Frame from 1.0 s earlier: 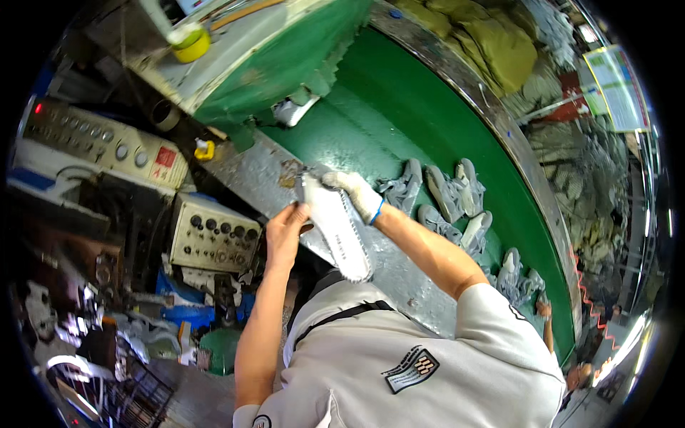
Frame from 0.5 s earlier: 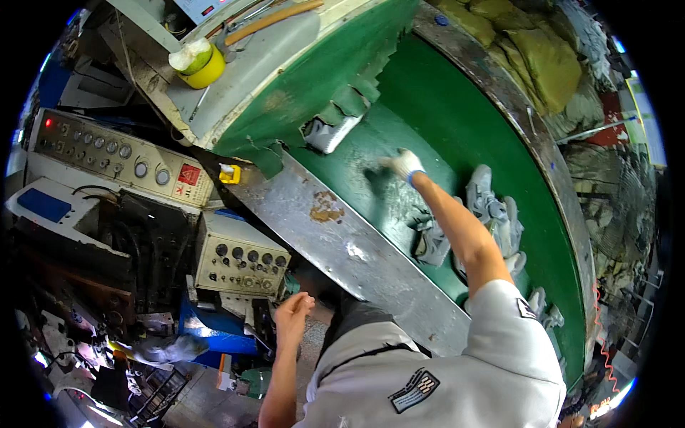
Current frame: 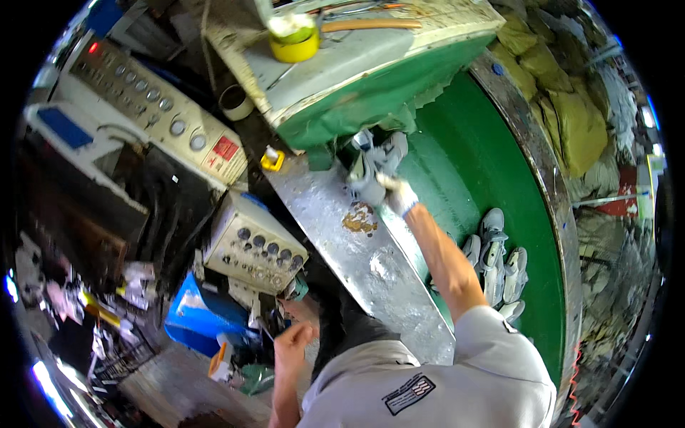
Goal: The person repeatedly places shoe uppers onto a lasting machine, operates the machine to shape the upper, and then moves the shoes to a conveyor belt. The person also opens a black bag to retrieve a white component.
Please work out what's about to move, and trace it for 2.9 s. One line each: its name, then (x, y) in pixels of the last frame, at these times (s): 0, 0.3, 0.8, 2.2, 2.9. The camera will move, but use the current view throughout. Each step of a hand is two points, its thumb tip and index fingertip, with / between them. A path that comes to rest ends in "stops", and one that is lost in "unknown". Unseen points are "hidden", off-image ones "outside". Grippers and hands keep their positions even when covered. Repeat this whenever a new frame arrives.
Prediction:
gray laced shoe upper on a last: (374, 169) (302, 295) (188, 342) (161, 326) (184, 323)
left hand: (310, 331)/(310, 325) (235, 298)/(238, 285) (177, 338)/(172, 328) (165, 327)/(169, 318) (175, 328)/(178, 315)
right hand: (379, 176)/(376, 168) (327, 268)/(296, 279) (187, 322)/(186, 315) (163, 304)/(166, 311) (177, 293)/(181, 284)

